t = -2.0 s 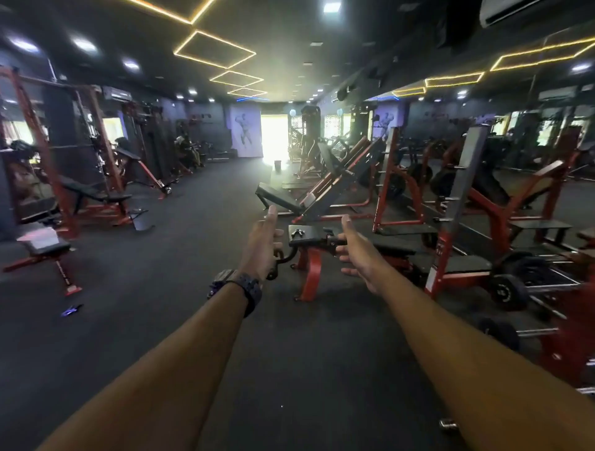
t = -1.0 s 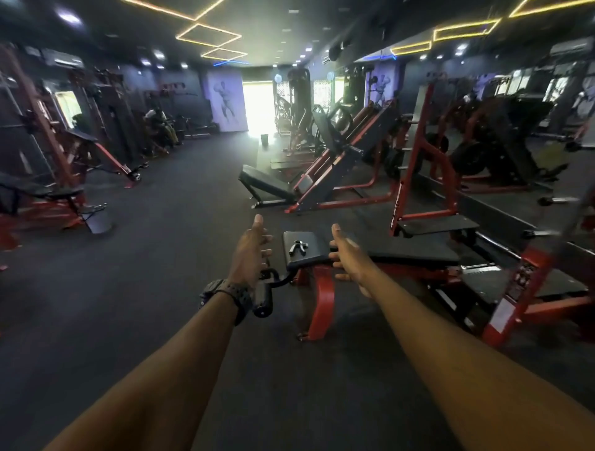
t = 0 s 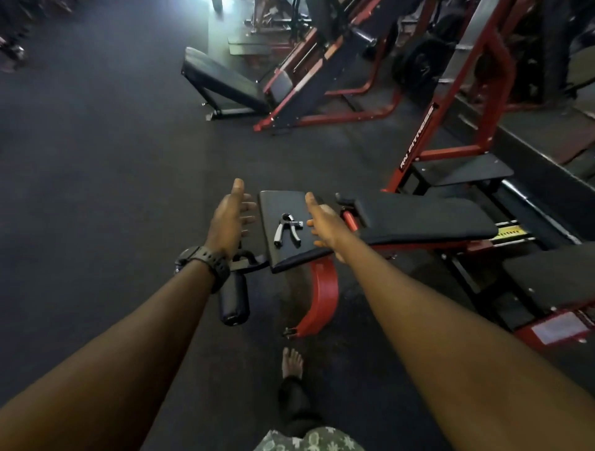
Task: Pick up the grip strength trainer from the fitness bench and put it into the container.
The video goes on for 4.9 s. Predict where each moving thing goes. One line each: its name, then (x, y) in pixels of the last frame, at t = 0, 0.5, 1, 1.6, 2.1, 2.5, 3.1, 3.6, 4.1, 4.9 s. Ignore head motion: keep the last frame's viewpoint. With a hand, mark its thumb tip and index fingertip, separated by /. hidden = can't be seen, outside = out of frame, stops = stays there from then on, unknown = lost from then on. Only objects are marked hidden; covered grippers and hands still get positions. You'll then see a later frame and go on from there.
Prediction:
black and silver grip trainer: (288, 230) (288, 230) (284, 227) (171, 58) outside outside outside outside outside outside
left hand: (239, 179)/(255, 195) (271, 172)/(278, 189) (258, 191)/(266, 203) outside/(108, 12) outside unknown
right hand: (305, 191)/(302, 214) (288, 198)/(291, 212) (273, 228)/(289, 212) (145, 17)/(147, 18) outside outside outside outside outside outside

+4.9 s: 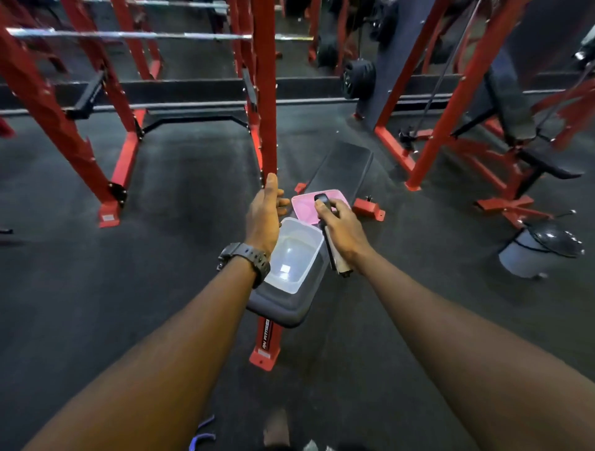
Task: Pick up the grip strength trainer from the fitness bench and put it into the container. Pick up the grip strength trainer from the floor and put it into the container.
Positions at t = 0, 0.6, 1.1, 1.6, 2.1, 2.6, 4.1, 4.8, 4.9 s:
black and silver grip trainer: (332, 236) (282, 252) (274, 267) (276, 268) stops
blue grip trainer: (200, 436) (200, 436) (200, 436) (200, 436) (200, 436) (200, 436) (192, 440) (93, 292) (72, 207)
left hand: (271, 173)/(289, 194) (248, 194)/(258, 206) (236, 201)/(245, 213) outside outside outside outside/(173, 446) outside/(8, 305) outside
right hand: (316, 201)/(316, 202) (276, 254)/(275, 240) (275, 266)/(272, 258) outside outside outside (197, 446)/(186, 425) (97, 292)/(80, 266) (71, 219)/(59, 188)

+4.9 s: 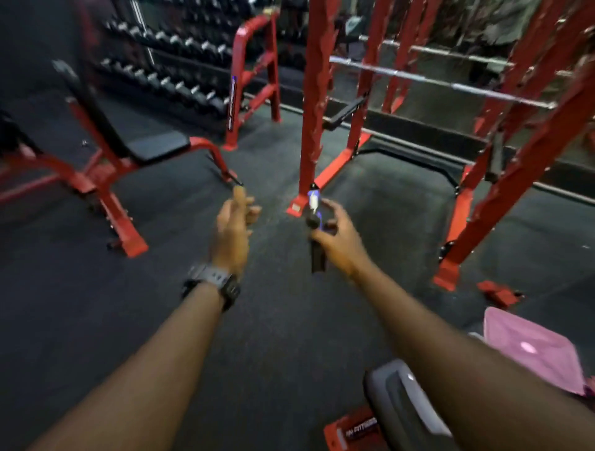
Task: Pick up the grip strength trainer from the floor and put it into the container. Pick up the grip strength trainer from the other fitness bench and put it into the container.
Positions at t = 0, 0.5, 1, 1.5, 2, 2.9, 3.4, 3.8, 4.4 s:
blue grip trainer: (316, 228) outside outside (484, 364) (471, 363) hidden hidden hidden hidden
left hand: (239, 192)/(258, 207) (534, 124)/(518, 159) (542, 271)/(538, 295) (478, 303)/(477, 321) (479, 295)/(469, 304) outside unknown
right hand: (309, 239)/(316, 206) (559, 199)/(565, 162) (558, 341)/(567, 312) (477, 380)/(484, 362) (473, 371)/(475, 356) outside outside unknown

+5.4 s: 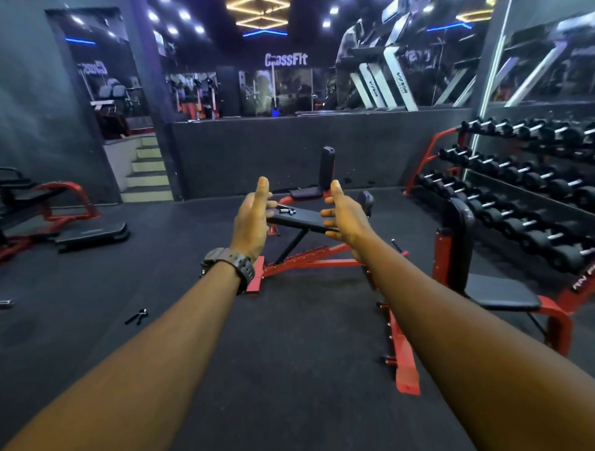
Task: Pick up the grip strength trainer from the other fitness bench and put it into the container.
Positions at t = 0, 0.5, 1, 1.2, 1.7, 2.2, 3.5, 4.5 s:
black and silver grip trainer: (285, 210) (285, 210) (285, 210) (285, 210) (285, 210) (288, 209) (300, 156) (183, 224)
left hand: (264, 178)/(278, 194) (269, 154)/(275, 165) (270, 148)/(275, 157) (274, 152)/(278, 160) (278, 161)/(281, 170) (289, 190)/(286, 193) (287, 153)/(289, 155) (150, 209)/(160, 205)
right hand: (334, 182)/(322, 202) (306, 163)/(302, 177) (296, 157)/(293, 168) (294, 160)/(292, 170) (293, 173)/(291, 180) (297, 187)/(295, 194) (298, 151)/(300, 161) (40, 209)/(77, 247)

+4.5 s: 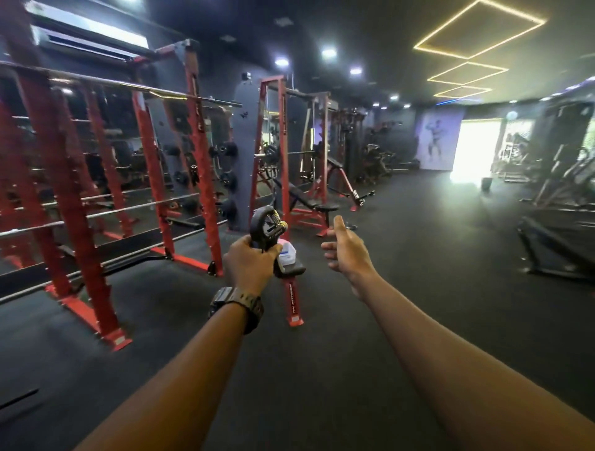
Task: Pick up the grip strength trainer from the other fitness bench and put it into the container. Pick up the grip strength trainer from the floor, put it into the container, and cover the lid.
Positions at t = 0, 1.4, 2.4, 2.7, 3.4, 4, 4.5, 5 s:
black and silver grip trainer: (268, 232) (300, 204) (293, 215) (287, 224) (283, 247) (283, 252) (284, 241) hidden
left hand: (281, 242)/(271, 246) (303, 199)/(297, 201) (287, 215)/(286, 213) (280, 226)/(280, 223) (280, 251)/(277, 248) (281, 255)/(280, 258) (270, 235)/(270, 237) (245, 166)/(246, 171)
right hand: (336, 217)/(324, 235) (316, 192)/(313, 200) (297, 201)/(296, 208) (287, 213)/(287, 220) (281, 246)/(284, 248) (284, 251)/(283, 253) (272, 235)/(274, 239) (246, 167)/(246, 173)

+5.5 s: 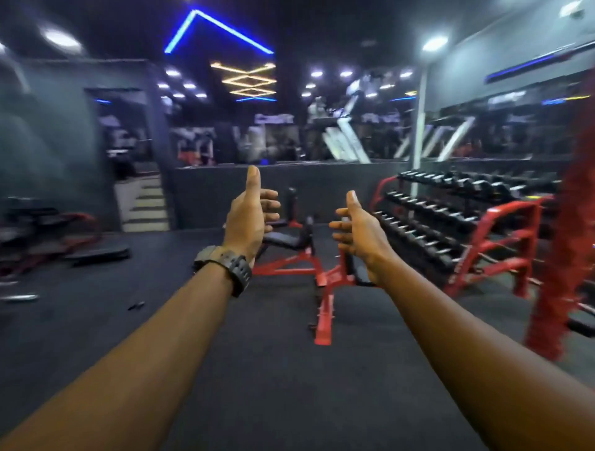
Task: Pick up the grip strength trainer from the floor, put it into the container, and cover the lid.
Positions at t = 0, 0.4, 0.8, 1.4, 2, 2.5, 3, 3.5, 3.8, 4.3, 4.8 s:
left hand: (250, 169)/(278, 199) outside/(13, 287) outside outside/(9, 286) (45, 235)/(64, 245) (67, 221)/(80, 229) (88, 220)/(98, 228) (92, 224)/(100, 230) (103, 235)/(109, 241) (118, 270)/(122, 275) (122, 282)/(126, 288)
right hand: (350, 193)/(333, 215) (150, 260)/(143, 283) (85, 279)/(88, 298) (93, 263)/(94, 284) (111, 239)/(114, 255) (114, 228)/(113, 239) (124, 227)/(123, 235) (121, 233)/(121, 241) (129, 246)/(128, 253) (132, 281)/(131, 288) (129, 306)/(139, 301)

